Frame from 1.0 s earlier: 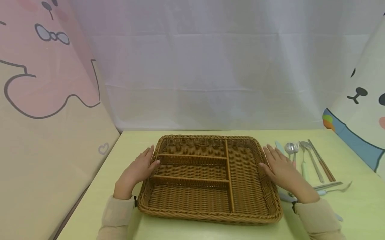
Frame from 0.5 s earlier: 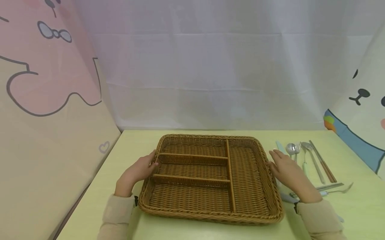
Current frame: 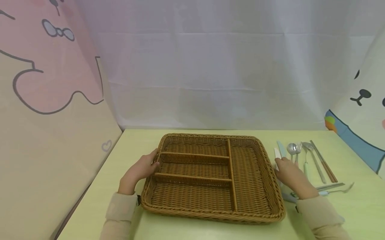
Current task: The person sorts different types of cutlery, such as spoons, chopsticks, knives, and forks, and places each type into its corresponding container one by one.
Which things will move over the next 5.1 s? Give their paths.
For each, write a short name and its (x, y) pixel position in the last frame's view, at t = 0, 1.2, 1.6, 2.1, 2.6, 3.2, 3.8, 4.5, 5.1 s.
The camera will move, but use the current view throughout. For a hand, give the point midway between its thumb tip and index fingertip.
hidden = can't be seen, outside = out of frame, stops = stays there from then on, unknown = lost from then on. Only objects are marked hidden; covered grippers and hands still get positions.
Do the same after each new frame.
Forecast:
white plastic knife: (277, 160) (276, 163) (277, 164) (278, 155) (263, 150) (229, 159) (208, 175) (201, 184) (202, 189)
right hand: (275, 168) (274, 166) (279, 164) (280, 162) (264, 154) (235, 164) (218, 179) (211, 186) (211, 193)

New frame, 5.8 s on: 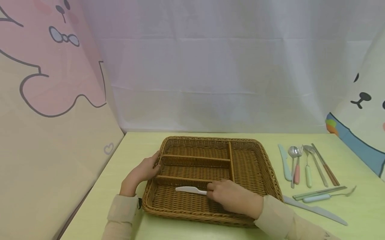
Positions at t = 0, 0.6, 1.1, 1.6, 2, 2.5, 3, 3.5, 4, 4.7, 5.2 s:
mint green plastic knife: (285, 163) (285, 163) (285, 163) (285, 163) (285, 163) (284, 163) (284, 163) (284, 162) (285, 162) (281, 154) (271, 152)
right hand: (214, 199) (227, 180) (249, 158) (268, 153) (278, 159) (281, 165) (284, 163) (283, 161) (285, 160) (280, 153) (270, 150)

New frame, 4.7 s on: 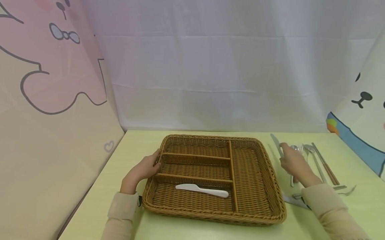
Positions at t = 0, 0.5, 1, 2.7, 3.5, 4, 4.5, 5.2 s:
mint green plastic knife: (281, 152) (270, 149) (256, 151) (210, 181) (207, 192) (205, 197) (203, 202) (203, 202)
right hand: (280, 152) (270, 149) (257, 151) (217, 186) (214, 196) (217, 207) (218, 208) (226, 192)

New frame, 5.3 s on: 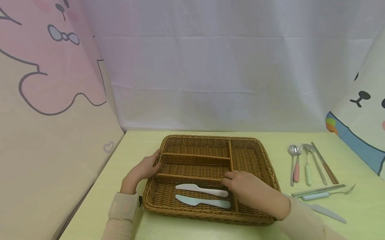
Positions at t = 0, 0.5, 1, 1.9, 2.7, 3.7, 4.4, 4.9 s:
right hand: (228, 187) (246, 168) (262, 158) (285, 159) (291, 165) (290, 169) stops

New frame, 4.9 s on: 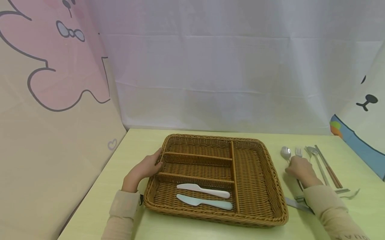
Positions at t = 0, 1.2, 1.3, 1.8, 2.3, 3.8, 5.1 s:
long all-metal spoon: (294, 169) (271, 165) (270, 165) (263, 175) (261, 179) (257, 186) (257, 186)
pink-handled fork: (298, 153) (298, 153) (298, 153) (298, 153) (298, 153) (298, 153) (303, 168)
right hand: (293, 171) (271, 166) (269, 168) (261, 172) (258, 175) (262, 162) (302, 167)

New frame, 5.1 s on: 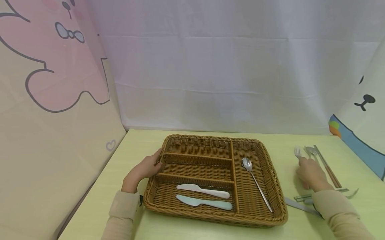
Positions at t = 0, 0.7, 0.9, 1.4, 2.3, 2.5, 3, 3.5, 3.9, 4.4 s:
pink-handled fork: (302, 167) (302, 168) (302, 167) (299, 164) (278, 153) (270, 153) (254, 151) (240, 155) (230, 159) (217, 164)
right hand: (301, 167) (299, 172) (299, 172) (298, 169) (278, 158) (273, 157) (259, 157) (247, 160) (237, 162) (223, 165)

